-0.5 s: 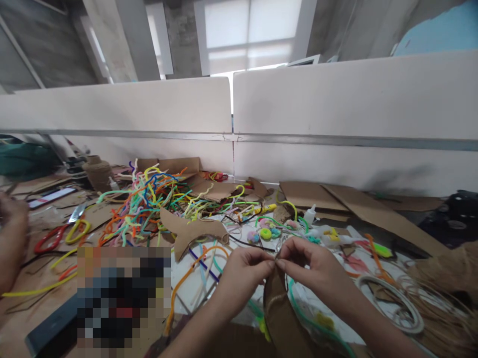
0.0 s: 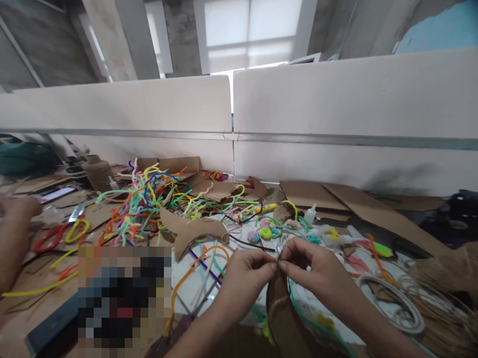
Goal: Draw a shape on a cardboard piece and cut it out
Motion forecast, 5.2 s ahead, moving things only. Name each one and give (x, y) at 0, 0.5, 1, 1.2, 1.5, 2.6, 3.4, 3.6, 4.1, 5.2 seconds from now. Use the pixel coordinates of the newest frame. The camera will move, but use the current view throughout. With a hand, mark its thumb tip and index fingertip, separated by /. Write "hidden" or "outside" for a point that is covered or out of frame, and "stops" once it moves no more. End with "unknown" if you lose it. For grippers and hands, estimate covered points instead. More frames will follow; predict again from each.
cardboard crescent with twine loop: (282, 318) (282, 317) (284, 316) (283, 315) (283, 315) (282, 311) (279, 280) stops
left hand: (276, 271)/(282, 275) (277, 270)/(283, 275) (277, 271)/(286, 277) (277, 271)/(285, 277) (278, 269)/(285, 276) (278, 269)/(282, 276) (272, 251)/(279, 252) stops
right hand: (280, 262)/(286, 267) (279, 263)/(285, 267) (281, 263)/(287, 268) (281, 263)/(286, 269) (282, 265)/(287, 268) (284, 262)/(287, 269) (282, 251)/(276, 255) (280, 252)/(276, 257) stops

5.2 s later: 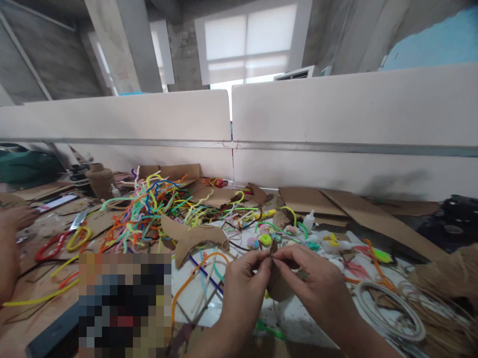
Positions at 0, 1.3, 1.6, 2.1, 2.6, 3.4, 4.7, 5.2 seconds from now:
cardboard crescent with twine loop: (279, 285) (280, 291) (280, 290) (279, 290) (280, 291) (279, 290) (263, 293) (258, 319)
left hand: (269, 260)/(279, 258) (269, 257)/(275, 260) (269, 259)/(278, 261) (269, 259)/(277, 260) (270, 259)/(278, 259) (271, 259)/(278, 260) (249, 241)/(248, 239) (258, 254)/(257, 252)
right hand: (279, 259)/(275, 266) (279, 254)/(277, 260) (278, 259)/(274, 265) (277, 257)/(273, 262) (279, 258)/(276, 267) (279, 257)/(274, 265) (314, 238)/(301, 224) (273, 251)/(265, 265)

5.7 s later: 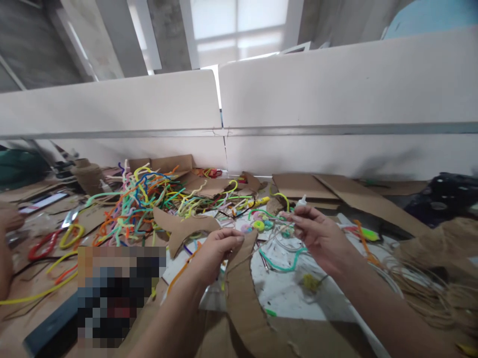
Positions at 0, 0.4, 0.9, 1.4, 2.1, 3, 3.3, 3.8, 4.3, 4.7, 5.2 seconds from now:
cardboard crescent with twine loop: (245, 308) (244, 309) (248, 306) (248, 309) (252, 310) (259, 308) stops
left hand: (248, 242)/(245, 241) (249, 246)/(249, 247) (252, 246)/(252, 249) (249, 250)/(255, 246) (252, 252)/(259, 250) (254, 252)/(256, 248) (257, 248)/(257, 248) stops

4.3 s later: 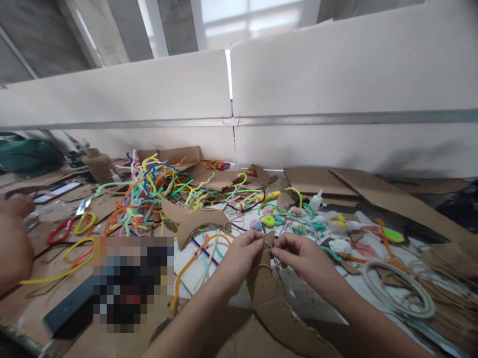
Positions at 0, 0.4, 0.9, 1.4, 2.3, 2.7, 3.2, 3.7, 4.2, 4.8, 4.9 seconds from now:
left hand: (267, 244)/(270, 243) (267, 245)/(269, 244) (268, 243)/(269, 244) (270, 243)/(269, 241) (270, 244)/(272, 242) (270, 241)/(273, 244) (268, 247)/(273, 249) (269, 251)/(274, 248) (270, 248)/(277, 250) stops

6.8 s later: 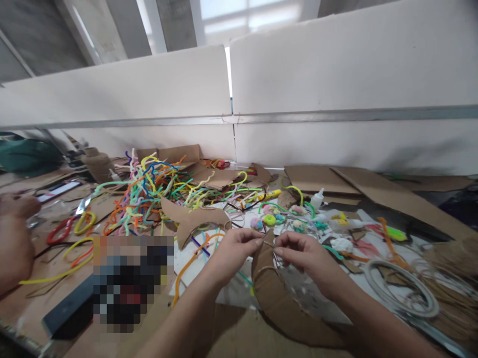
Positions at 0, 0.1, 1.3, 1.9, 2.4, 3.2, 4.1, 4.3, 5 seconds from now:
cardboard crescent with twine loop: (274, 300) (274, 300) (275, 302) (276, 303) (262, 293) (263, 279) (335, 301) (333, 274) (282, 250)
left hand: (268, 244)/(271, 244) (269, 244)/(272, 244) (271, 246)/(275, 248) (271, 247)/(274, 245) (257, 238)/(258, 237) (264, 225)/(266, 217) (330, 178)/(319, 178) (321, 163)/(314, 164) (272, 156)/(272, 157)
right hand: (271, 249)/(275, 251) (272, 248)/(272, 249) (269, 246)/(276, 253) (270, 245)/(277, 252) (272, 257)/(276, 255) (348, 251)/(305, 208) (369, 226)/(331, 193) (378, 224)/(335, 195) (371, 220)/(340, 212)

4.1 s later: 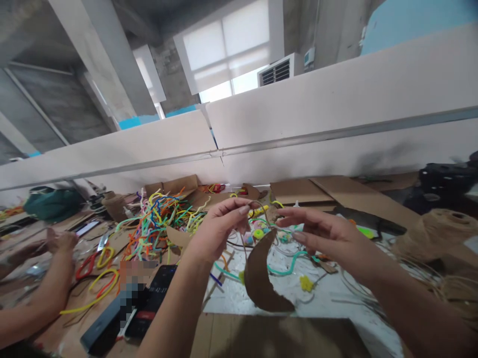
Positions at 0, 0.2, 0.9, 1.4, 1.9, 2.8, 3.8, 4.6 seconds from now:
cardboard crescent with twine loop: (258, 279) (255, 263) (232, 254) (224, 249) (240, 261) (272, 255) (281, 247) (288, 242)
cardboard crescent with twine loop: (197, 240) (197, 240) (197, 240) (197, 240) (197, 240) (197, 240) (209, 237) (189, 228)
left hand: (253, 208)/(256, 206) (244, 201)/(249, 199) (221, 200)/(229, 196) (225, 200)/(233, 198) (229, 201)/(238, 200) (205, 197)/(210, 197) (215, 236)/(212, 231) (190, 209)/(188, 202)
right hand: (288, 233)/(276, 212) (290, 231)/(279, 213) (293, 229)/(287, 224) (271, 245)/(265, 240) (253, 278)/(243, 259) (274, 257)/(274, 259) (284, 248)/(281, 250) (289, 241)/(286, 243)

